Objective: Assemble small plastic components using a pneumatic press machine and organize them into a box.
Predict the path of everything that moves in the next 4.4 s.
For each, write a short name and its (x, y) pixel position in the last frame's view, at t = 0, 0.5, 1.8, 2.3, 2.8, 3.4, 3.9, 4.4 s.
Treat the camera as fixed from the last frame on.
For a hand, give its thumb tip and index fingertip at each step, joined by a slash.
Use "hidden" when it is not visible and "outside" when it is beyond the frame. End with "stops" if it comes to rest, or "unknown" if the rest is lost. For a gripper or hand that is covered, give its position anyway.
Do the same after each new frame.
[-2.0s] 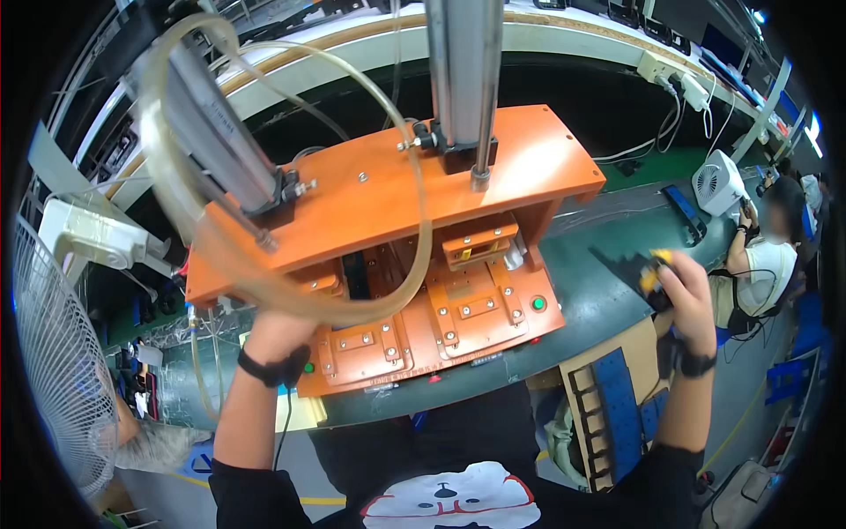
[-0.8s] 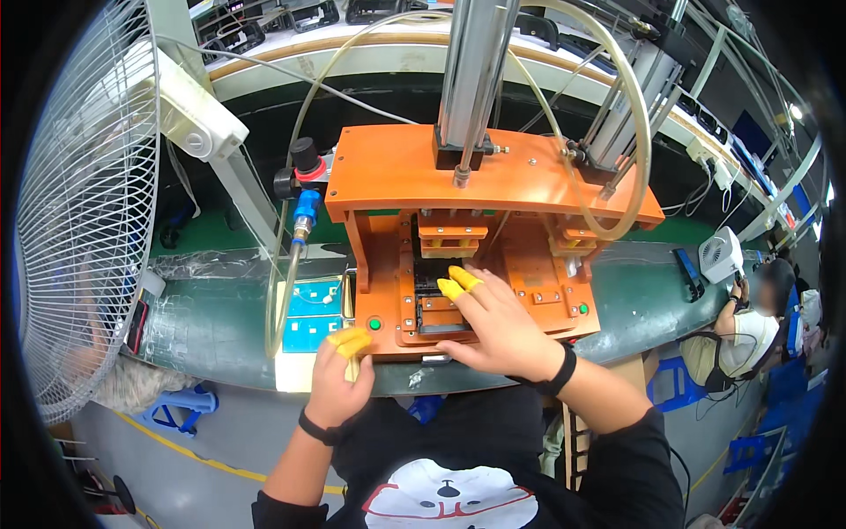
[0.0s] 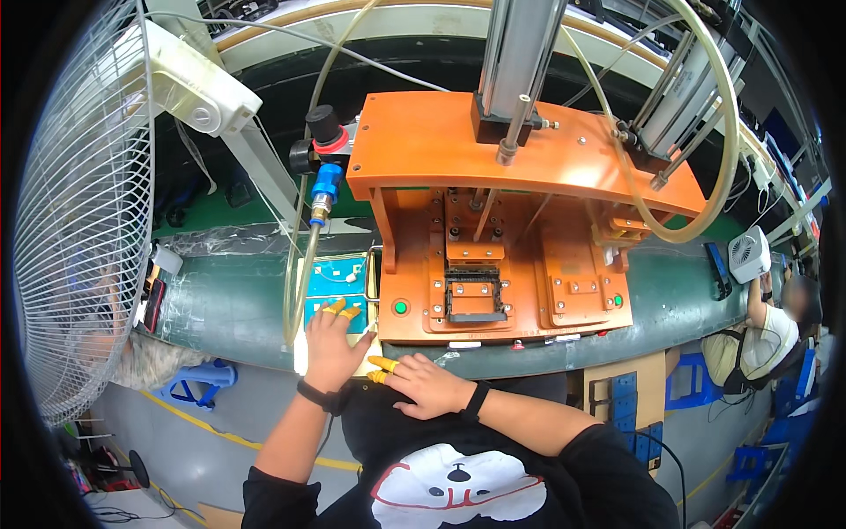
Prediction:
black plastic frame: (473, 283) (473, 283) (675, 291) hidden hidden hidden hidden hidden
black plastic frame: hidden hidden hidden hidden hidden (595, 361) (470, 252) (467, 255)
blue adhesive film: (336, 313) (271, 295) (441, 263) (450, 256) (459, 253) (466, 258) hidden hidden
yellow backing sheet: (324, 331) (324, 331) (324, 331) (324, 331) (324, 331) (324, 331) (324, 331) (340, 319)
left hand: (366, 336)/(355, 314) (241, 283)/(234, 280) (413, 226)/(413, 211) (427, 212)/(427, 194) (424, 239)/(430, 219) (370, 346)/(367, 328) (382, 375)/(361, 345) (356, 362)/(352, 350)
right hand: (401, 406)/(385, 381) (398, 407)/(383, 381) (692, 342)/(686, 336) (655, 219)/(652, 225) (640, 221)/(636, 212) (639, 445)/(647, 431) (477, 321)/(482, 313) (477, 331)/(486, 284)

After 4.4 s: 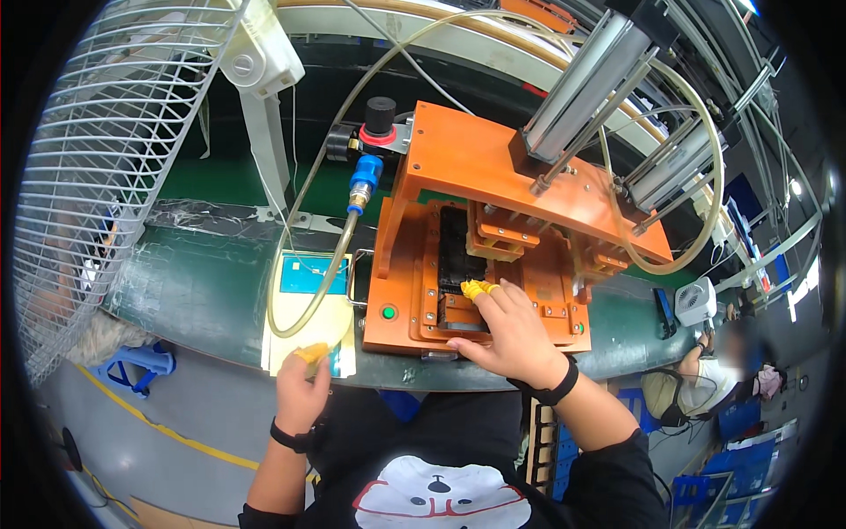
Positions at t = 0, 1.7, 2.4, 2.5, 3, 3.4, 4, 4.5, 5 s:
black plastic frame: (460, 271) (471, 282) (471, 282) (471, 282) (471, 282) (468, 280) (610, 364) (602, 320) hidden
blue adhesive film: (313, 275) (415, 402) (464, 413) (458, 410) (449, 400) (429, 378) (437, 285) (450, 269) (454, 273)
yellow backing sheet: (312, 320) (523, 371) (519, 492) (506, 474) hidden hidden hidden hidden hidden
left hand: (327, 366)/(324, 354) (313, 412)/(342, 389) (406, 396)/(413, 374) (403, 398)/(405, 377) (384, 397)/(389, 381) (386, 363)/(389, 349) (406, 246)/(404, 233) (408, 241)/(411, 223) (341, 287)/(348, 268)
right hand: (461, 343)/(474, 300) (545, 398)/(544, 389) (510, 504)/(502, 505) (514, 493)/(504, 493) (540, 426)/(546, 421) (470, 347)/(477, 335) (631, 392)/(629, 380) (616, 358)/(612, 354) (567, 250)/(566, 255)

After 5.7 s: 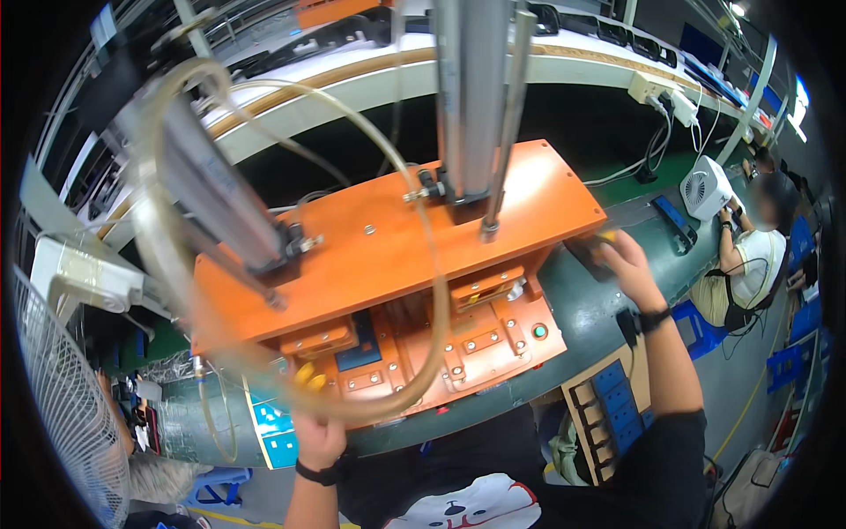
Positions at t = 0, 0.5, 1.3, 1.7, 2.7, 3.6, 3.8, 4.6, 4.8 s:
black plastic frame: (591, 254) (407, 437) (351, 377) (350, 380) (350, 380) (350, 380) (350, 380) (506, 413) (576, 373)
blue adhesive film: (280, 448) (280, 448) (280, 448) (280, 448) (272, 449) (242, 443) (205, 462) (365, 399) (357, 350)
left hand: (332, 404)/(314, 376) (332, 401)/(323, 378) (331, 402)/(322, 380) (344, 442)/(319, 411) (257, 442)/(248, 435) (216, 457)/(219, 451) (199, 471)/(201, 464) (335, 358)/(332, 333) (324, 325)/(324, 311)
right hand: (604, 248)/(600, 246) (466, 503)/(472, 496) (373, 430)/(358, 384) (408, 476)/(402, 460) (345, 471)/(342, 451) (341, 474)/(327, 459) (340, 484)/(325, 467) (598, 403)/(587, 387) (641, 378)/(632, 367)

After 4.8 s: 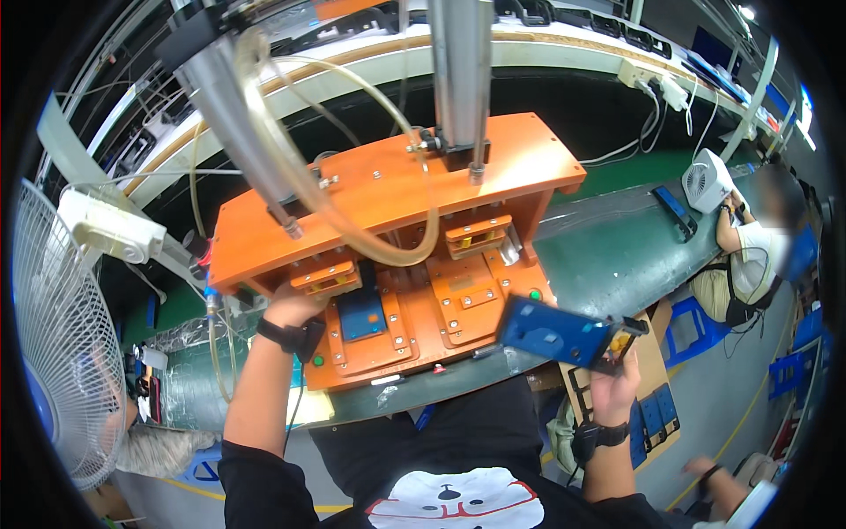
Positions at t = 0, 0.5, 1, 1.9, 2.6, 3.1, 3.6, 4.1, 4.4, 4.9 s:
black plastic frame: (568, 336) (617, 276) (597, 194) hidden hidden hidden hidden hidden hidden hidden
black plastic frame: hidden hidden hidden (574, 225) (381, 346) (355, 320) stops
left hand: (330, 285)/(331, 274) (345, 275)/(335, 253) (324, 347)/(314, 315) (303, 354)/(301, 327) (310, 352)/(310, 325) (314, 355)/(306, 329) (320, 356)/(314, 332) (329, 403)/(311, 370) (340, 407)/(327, 369) (272, 363)/(262, 345)
right hand: (635, 346)/(625, 335) (640, 325)/(634, 320) (617, 218)/(608, 217) (590, 239)/(591, 232) (429, 424)/(413, 418) (382, 360)/(359, 341) (367, 372)/(369, 320) (394, 421)/(395, 418) (380, 430)/(383, 426) (346, 435)/(338, 417)

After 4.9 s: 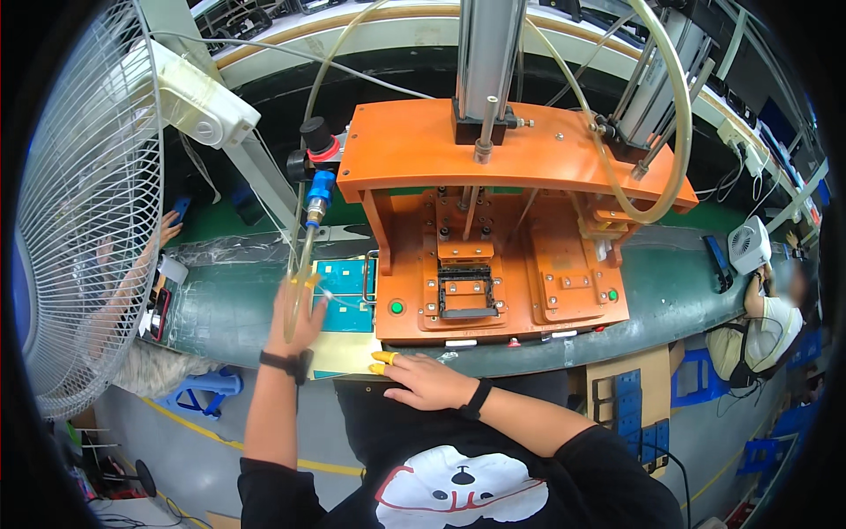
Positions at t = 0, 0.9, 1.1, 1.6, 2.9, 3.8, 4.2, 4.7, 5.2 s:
black plastic frame: (467, 280) (467, 280) (467, 280) (467, 280) (666, 309) hidden hidden hidden hidden
blue adhesive film: (345, 313) (341, 319) (344, 319) (266, 320) (473, 254) (492, 243) stops
black frame with blue film: (718, 262) (718, 262) (718, 262) (718, 262) (718, 262) (718, 262) (713, 260) (682, 216) hidden
left hand: (322, 301)/(316, 279) (371, 346)/(358, 330) (370, 344)/(358, 333) (229, 312)/(225, 315) (419, 218)/(419, 207) (369, 258)/(367, 241) (397, 303)/(358, 270) (411, 314)/(371, 267) (457, 312)/(424, 257)
right hand: (391, 395)/(385, 374) (395, 401)/(391, 383) (396, 402)/(390, 382) (390, 410)/(380, 377) (682, 360)/(676, 349) (680, 253)/(687, 249) (711, 285)/(725, 288) (686, 235)/(691, 233) (629, 214)/(632, 206)

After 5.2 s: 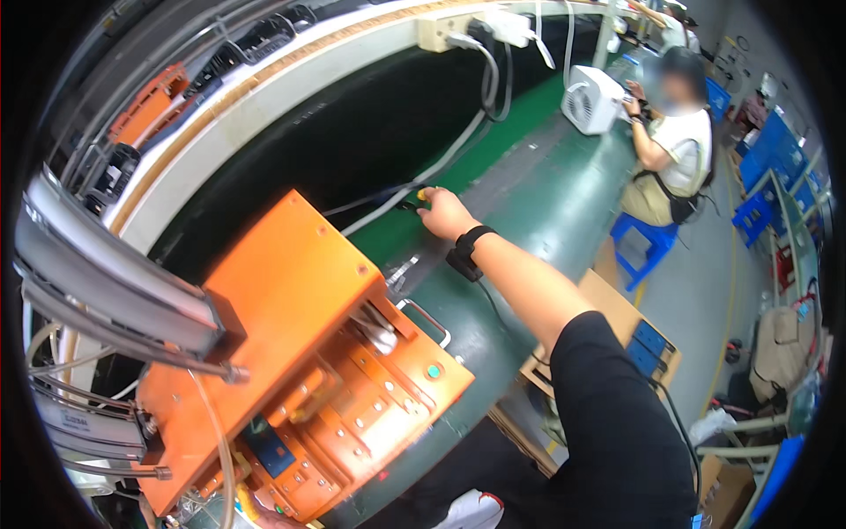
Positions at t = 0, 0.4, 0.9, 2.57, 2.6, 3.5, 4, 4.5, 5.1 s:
bunch of blue-faced plastic frames: (576, 363) (576, 363) (601, 379) (605, 286) (592, 275) (365, 193) (363, 204) (344, 212) (370, 198)
left hand: (282, 526)/(244, 482) (266, 525)/(237, 490) outside/(243, 493) outside/(246, 505) outside/(246, 502) outside/(253, 505) outside/(248, 503) stops
right hand: (423, 210)/(422, 198) (589, 329)/(596, 325) (552, 379)/(580, 380) (606, 330)/(599, 336) (595, 317)/(590, 326) (378, 218)/(385, 206) (385, 229)/(389, 222) (369, 243)/(361, 224) (393, 222)/(396, 208)

